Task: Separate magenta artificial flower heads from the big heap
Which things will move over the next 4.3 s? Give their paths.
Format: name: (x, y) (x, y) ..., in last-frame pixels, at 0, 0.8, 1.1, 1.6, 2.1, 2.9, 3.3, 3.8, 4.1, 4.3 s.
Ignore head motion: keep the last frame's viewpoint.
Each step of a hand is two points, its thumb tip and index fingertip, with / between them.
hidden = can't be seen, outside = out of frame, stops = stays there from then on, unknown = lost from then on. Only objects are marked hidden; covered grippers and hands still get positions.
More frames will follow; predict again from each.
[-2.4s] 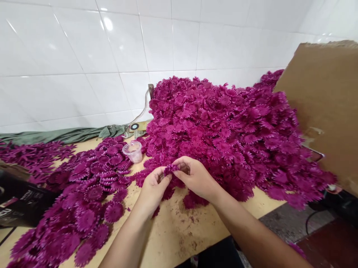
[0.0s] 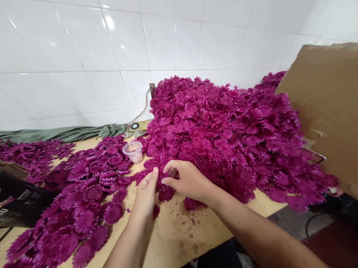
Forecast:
stack of magenta flower heads: (162, 179) (166, 175) (167, 177) (163, 178) (166, 177) (169, 172) (169, 176) (165, 177) (165, 176) (167, 179)
left hand: (162, 168)/(165, 177) (170, 170)/(169, 181) (169, 174)/(169, 178) (164, 170)/(161, 184) (167, 173)/(168, 176) (169, 173)/(168, 183) (174, 174)/(173, 170) (164, 170)/(165, 182) (171, 174)/(170, 176) (171, 175)/(172, 176)
right hand: (162, 182)/(163, 180) (171, 166)/(171, 171) (185, 147)/(185, 150) (166, 173)/(167, 172) (194, 144)/(193, 145) (180, 157)/(181, 160) (191, 152)/(184, 151) (167, 179)/(164, 174) (169, 173)/(164, 173) (189, 147)/(188, 150)

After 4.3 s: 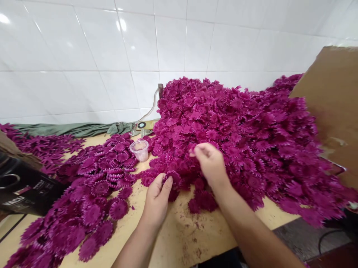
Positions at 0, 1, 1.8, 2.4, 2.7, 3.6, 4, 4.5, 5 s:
stack of magenta flower heads: (173, 179) (171, 181) (172, 180) (172, 179) (175, 178) (175, 184) (163, 185) (170, 189) (153, 197)
left hand: (177, 176)/(177, 177) (169, 171)/(171, 186) (177, 177)/(173, 179) (171, 173)/(169, 183) (185, 178)/(181, 178) (177, 176)/(173, 190) (170, 185)/(166, 190) (174, 186)/(169, 194) (156, 191)/(154, 196)
right hand: (196, 149)/(194, 152) (170, 176)/(170, 177) (206, 136)/(210, 137) (173, 180)/(171, 176) (176, 172)/(171, 173) (175, 180)/(173, 183) (202, 149)/(201, 147) (171, 177)/(169, 180) unknown

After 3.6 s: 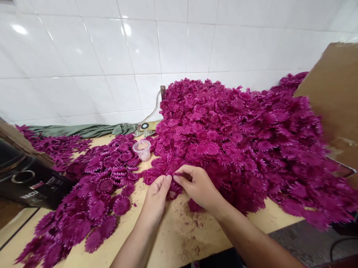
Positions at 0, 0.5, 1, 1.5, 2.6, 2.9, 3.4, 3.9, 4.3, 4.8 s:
stack of magenta flower heads: (174, 182) (162, 184) (170, 187) (153, 195) (159, 177) hidden hidden hidden hidden hidden
clump of magenta flower heads: hidden hidden hidden hidden hidden hidden (178, 180) (176, 187) (189, 189) (188, 189)
left hand: (175, 175)/(172, 188) (169, 184)/(165, 188) (172, 184)/(168, 192) (156, 188)/(154, 194) (167, 180)/(166, 182) (170, 175)/(166, 166) (183, 170)/(173, 184) unknown
right hand: (175, 178)/(173, 181) (202, 149)/(200, 147) (171, 176)/(169, 178) unknown

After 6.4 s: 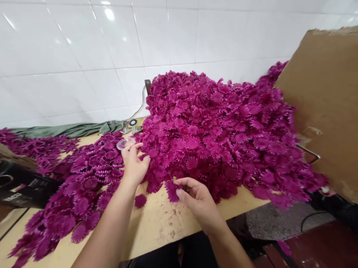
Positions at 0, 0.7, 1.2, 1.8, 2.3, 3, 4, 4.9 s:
clump of magenta flower heads: (173, 191) (171, 188) (169, 183) (171, 183) (163, 178) (173, 170) (152, 181) (168, 167)
right hand: (174, 193)/(173, 186) (171, 181)/(177, 186) (169, 187)/(174, 189) (174, 185)/(171, 176) (165, 182)/(164, 165) (177, 165)/(179, 165) (154, 187)/(146, 174) (171, 171)/(172, 161)

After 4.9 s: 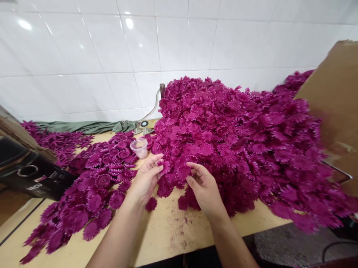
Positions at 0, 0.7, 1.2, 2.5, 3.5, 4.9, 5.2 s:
clump of magenta flower heads: (183, 172) (175, 171) (177, 174) (177, 168) (179, 176) hidden hidden
left hand: (165, 163)/(163, 156) (175, 162)/(170, 166) (164, 146)/(164, 149) (177, 172)/(174, 173) (162, 152)/(157, 150) (176, 175)/(175, 173) (175, 176)/(171, 182)
right hand: (186, 176)/(187, 166) (175, 175)/(177, 165) (182, 170)/(182, 171) (173, 173)/(174, 175) (184, 172)/(187, 177) (173, 178)/(174, 172) (175, 177)/(176, 171)

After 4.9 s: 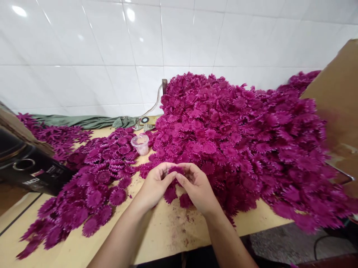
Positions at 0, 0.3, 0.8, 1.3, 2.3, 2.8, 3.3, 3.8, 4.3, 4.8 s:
clump of magenta flower heads: (175, 172) (176, 174) (173, 178) (154, 179) (150, 179) (164, 182) (164, 181) (167, 176) (161, 167) (157, 171)
left hand: (179, 173)/(179, 171) (178, 173)/(174, 179) (175, 169)/(169, 184) (160, 179)/(157, 176) (155, 187)/(161, 174) (164, 185)/(164, 190) (165, 185)/(167, 176) (167, 174)/(168, 175) (163, 173)/(158, 161) (156, 175)/(154, 164)
right hand: (176, 175)/(177, 169) (179, 175)/(180, 168) (173, 179)/(178, 178) (193, 177)/(202, 178) (155, 169)/(155, 177) (173, 166)/(175, 174) (189, 148)/(190, 151) (163, 179)/(166, 176) (172, 156)/(170, 161) (189, 146)/(183, 138)

